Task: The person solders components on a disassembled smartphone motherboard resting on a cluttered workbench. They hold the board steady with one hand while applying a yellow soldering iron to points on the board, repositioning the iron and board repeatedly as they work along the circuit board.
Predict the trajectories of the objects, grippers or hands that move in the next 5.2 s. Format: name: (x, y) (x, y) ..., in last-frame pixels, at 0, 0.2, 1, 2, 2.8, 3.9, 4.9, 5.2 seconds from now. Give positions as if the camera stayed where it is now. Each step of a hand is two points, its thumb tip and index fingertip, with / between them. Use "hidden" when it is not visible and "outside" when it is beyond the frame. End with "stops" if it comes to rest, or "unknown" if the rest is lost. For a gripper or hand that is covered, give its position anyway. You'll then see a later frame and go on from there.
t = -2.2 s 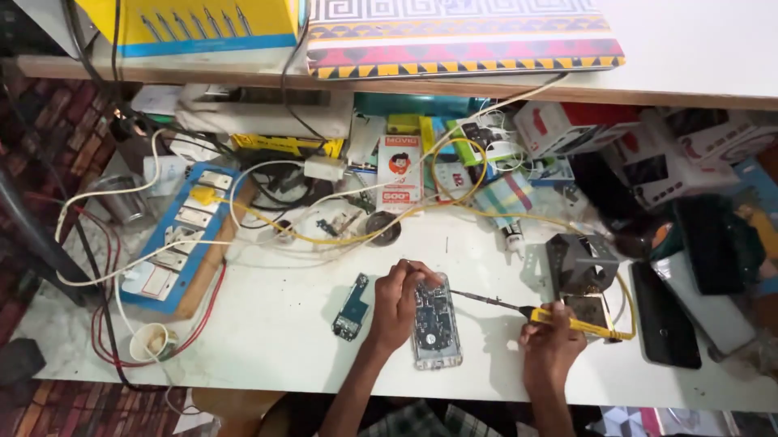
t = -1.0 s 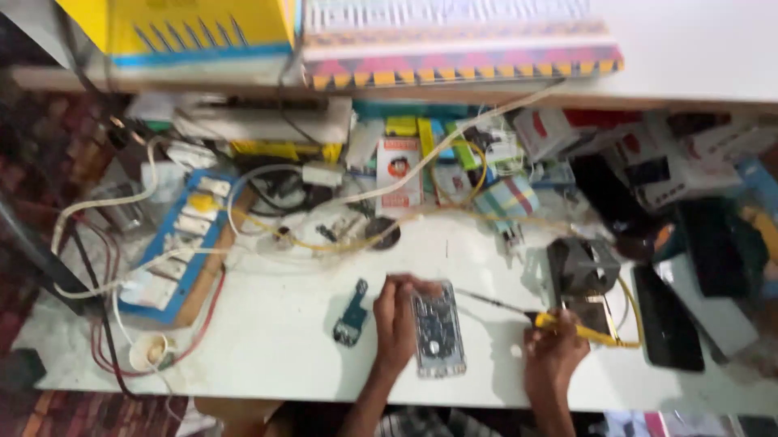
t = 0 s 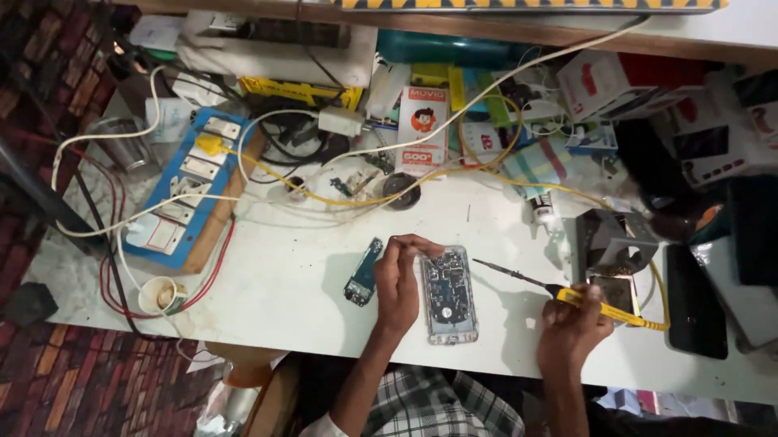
yellow soldering iron: (569, 295) (569, 297) (559, 287) (561, 282) (560, 279) (563, 280) (556, 277) (553, 275)
left hand: (413, 243)/(428, 246) (413, 245)/(428, 249) (433, 243)/(444, 250) (430, 243)/(440, 248) (432, 244)/(441, 248) (434, 245)/(441, 249) (432, 235)/(438, 244) (425, 230)/(434, 239)
right hand: (595, 288)/(576, 294) (595, 289)/(582, 295) (587, 281)/(562, 284) (580, 269)/(567, 273) (583, 267)/(564, 273) (579, 268)/(570, 280) (570, 267)/(560, 275) (565, 264)/(553, 270)

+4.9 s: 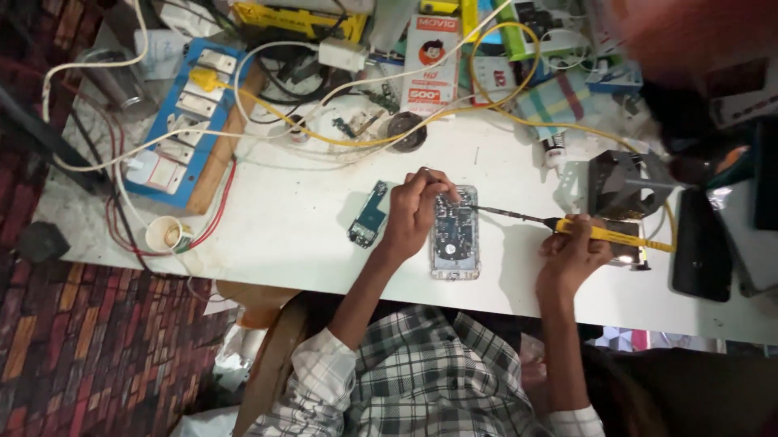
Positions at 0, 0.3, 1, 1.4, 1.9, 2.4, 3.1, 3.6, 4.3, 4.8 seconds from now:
yellow soldering iron: (566, 226) (564, 224) (571, 227) (574, 229) (577, 231) (576, 230) (577, 229) (576, 231) (595, 227) (603, 241)
left hand: (440, 181)/(446, 190) (433, 176)/(442, 185) (444, 175)/(452, 182) (446, 181)/(454, 190) (453, 191)/(465, 196) stops
right hand: (582, 216)/(570, 225) (577, 213)/(564, 219) (593, 216)/(576, 223) (595, 218)/(578, 227) (595, 219)/(579, 230) (596, 219)/(579, 230) (596, 218)/(581, 228) (597, 223)/(595, 228) (628, 237)/(593, 218) (621, 228)/(604, 242)

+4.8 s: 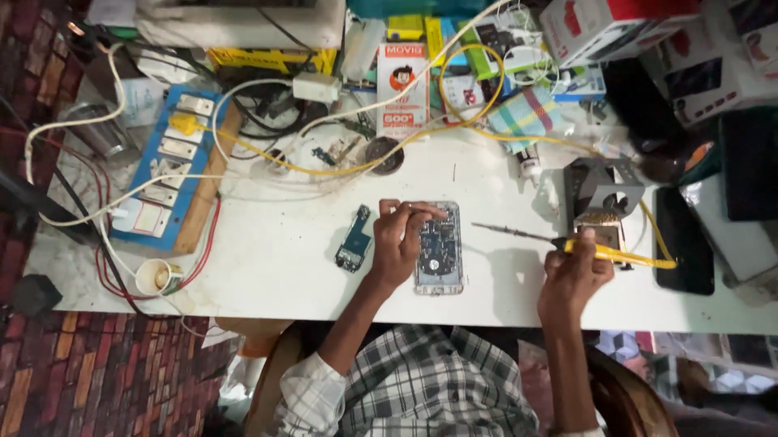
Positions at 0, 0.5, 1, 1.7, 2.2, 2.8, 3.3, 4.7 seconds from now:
yellow soldering iron: (573, 245) (558, 249) (556, 245) stops
right hand: (588, 232)/(575, 247) (570, 237)/(560, 244) (564, 235)/(556, 239) (562, 230)/(552, 236) (565, 230)/(550, 238) (571, 233)/(562, 242) stops

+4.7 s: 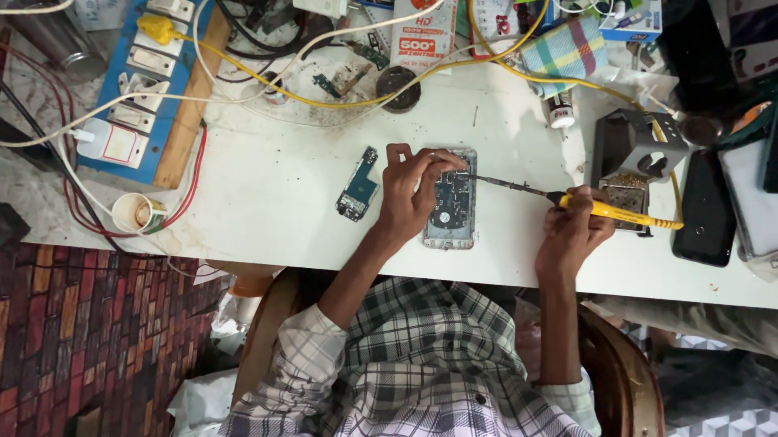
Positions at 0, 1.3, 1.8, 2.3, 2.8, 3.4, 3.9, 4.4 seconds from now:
left hand: (439, 162)/(456, 167) (424, 154)/(441, 151) (431, 157)/(444, 154) (436, 160)/(453, 165) (438, 160)/(455, 164) (440, 163)/(452, 168) (439, 161)/(453, 164) (434, 149)/(447, 156)
right hand: (587, 190)/(579, 199) (578, 188)/(563, 196) (578, 188)/(561, 195) (586, 190)/(569, 199) (581, 190)/(570, 199) (589, 194)/(581, 201) (582, 189)/(569, 198) (597, 185)/(581, 193)

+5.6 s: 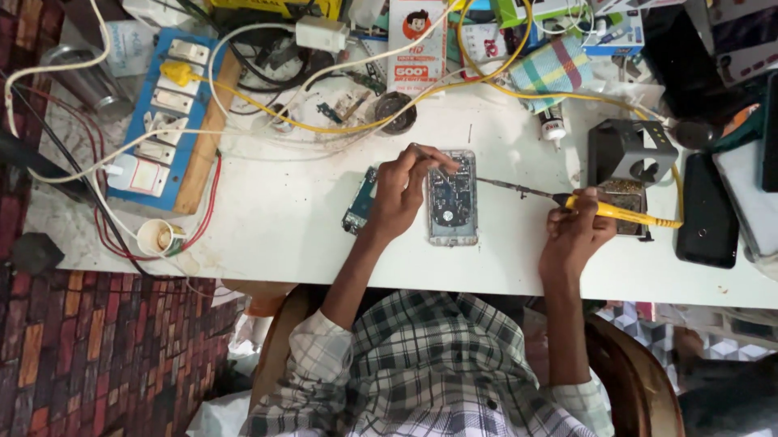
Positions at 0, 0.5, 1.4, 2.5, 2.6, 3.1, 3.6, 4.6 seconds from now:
yellow soldering iron: (577, 203) (582, 202) (581, 204) (574, 201) (574, 202) (579, 202) (578, 201) (586, 220)
left hand: (431, 157)/(445, 163) (439, 156)/(450, 160) (443, 166)/(458, 168) (439, 172)/(453, 175) (439, 173)/(453, 175) (440, 174)/(456, 177) (442, 175)/(457, 176) (437, 169)/(453, 168)
right hand: (594, 190)/(578, 200) (598, 189)/(581, 203) (599, 192)/(584, 205) (587, 189)/(577, 201) (587, 189)/(582, 201) (594, 191)/(585, 201) (595, 191)/(583, 198) (611, 218)/(582, 222)

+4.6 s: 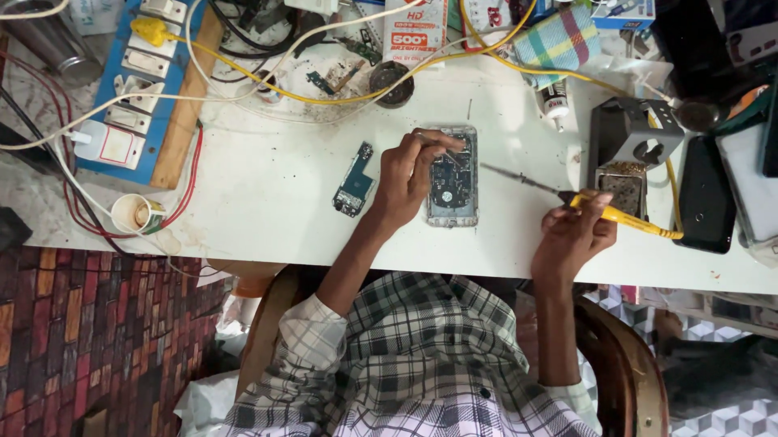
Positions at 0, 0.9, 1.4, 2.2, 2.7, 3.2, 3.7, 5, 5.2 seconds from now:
yellow soldering iron: (582, 202) (566, 185) (567, 184) (575, 169) (574, 172) (575, 181) (571, 181) (574, 174) (577, 168)
right hand: (608, 200)/(578, 204) (586, 176)/(574, 184) (584, 174)/(569, 184) (579, 151)/(565, 165) (590, 159)/(579, 168) (598, 166)/(581, 177) (590, 163)/(570, 178) (584, 157)/(568, 167) (583, 151)/(569, 161)

